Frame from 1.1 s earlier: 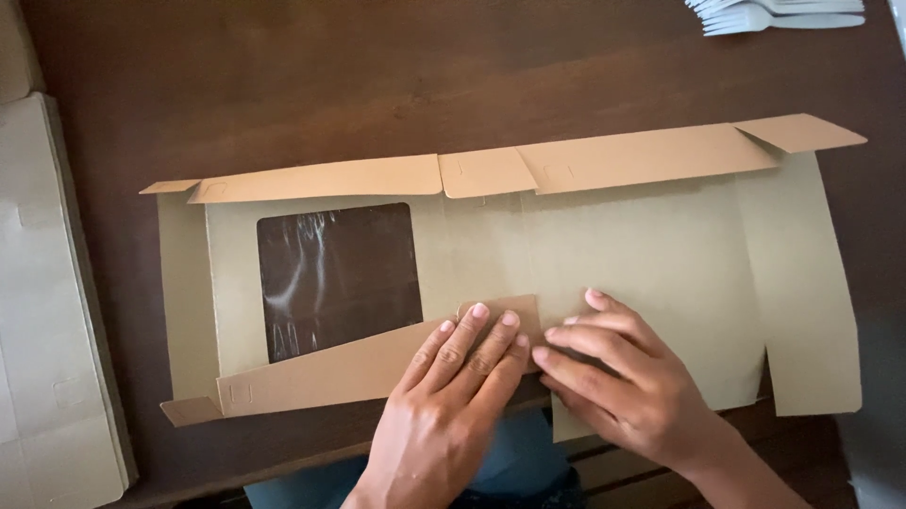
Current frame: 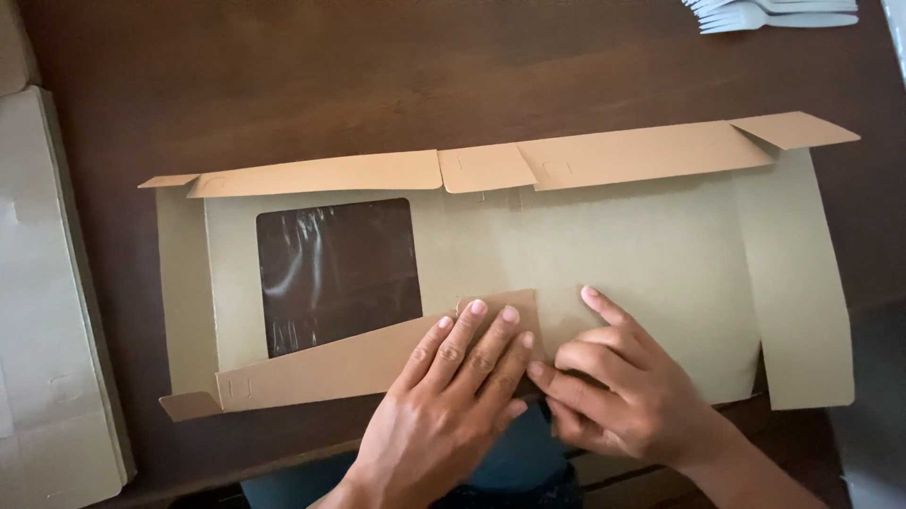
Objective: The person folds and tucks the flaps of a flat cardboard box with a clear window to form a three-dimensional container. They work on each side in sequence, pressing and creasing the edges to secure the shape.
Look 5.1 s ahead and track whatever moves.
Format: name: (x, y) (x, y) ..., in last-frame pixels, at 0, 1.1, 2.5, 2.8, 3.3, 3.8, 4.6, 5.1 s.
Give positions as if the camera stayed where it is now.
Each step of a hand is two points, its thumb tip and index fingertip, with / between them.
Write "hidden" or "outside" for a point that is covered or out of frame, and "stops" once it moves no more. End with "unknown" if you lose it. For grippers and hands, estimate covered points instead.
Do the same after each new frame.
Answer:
flat cardboard box with clear window: (498, 269) (466, 222) (460, 195) (453, 192) (444, 190) (449, 193) stops
left hand: (526, 399)/(532, 335) (462, 318)/(484, 294) (426, 263)/(420, 251) (424, 259)/(418, 249) (421, 264)/(409, 256) (421, 268)/(411, 259) (418, 270)/(405, 265) (420, 277)/(476, 279)
right hand: (554, 389)/(534, 369) (516, 332)/(517, 321) (436, 281)/(486, 285) (420, 285)/(468, 287) (424, 290)/(474, 284) (423, 300)/(469, 269) (500, 289)/(522, 264) (689, 268)/(684, 254)

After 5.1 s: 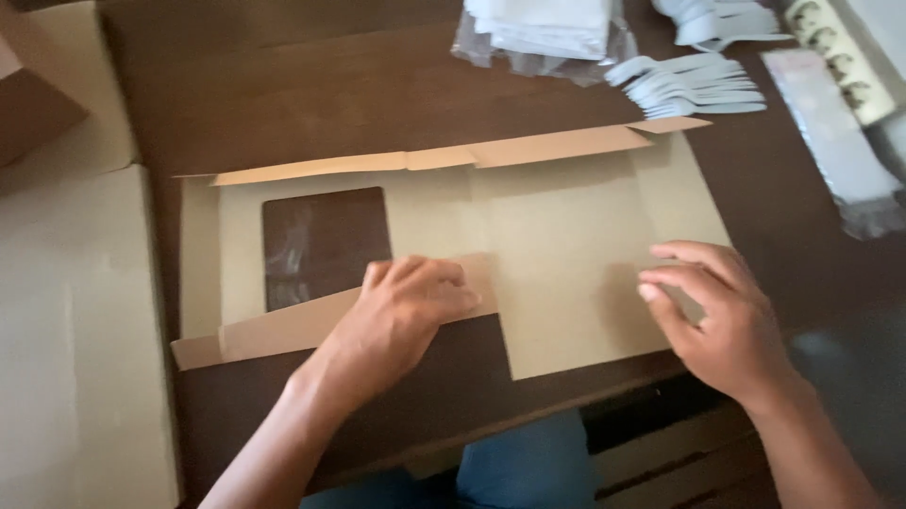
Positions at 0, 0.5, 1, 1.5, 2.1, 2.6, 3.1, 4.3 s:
flat cardboard box with clear window: (456, 238) (450, 252) (450, 260) stops
left hand: (431, 308)/(476, 308) (530, 446)/(523, 336) (544, 426)/(513, 358) (551, 424)/(528, 343) (490, 380)/(518, 349) (500, 351)/(516, 351) (519, 336)/(504, 320) (512, 311)/(487, 279)
right hand: (647, 290)/(642, 279) (666, 391)/(669, 310) (679, 385)/(684, 340) (694, 374)/(681, 339) (702, 377)/(673, 333) (686, 342)/(660, 326) (660, 328)/(658, 329) (616, 328)/(593, 274)

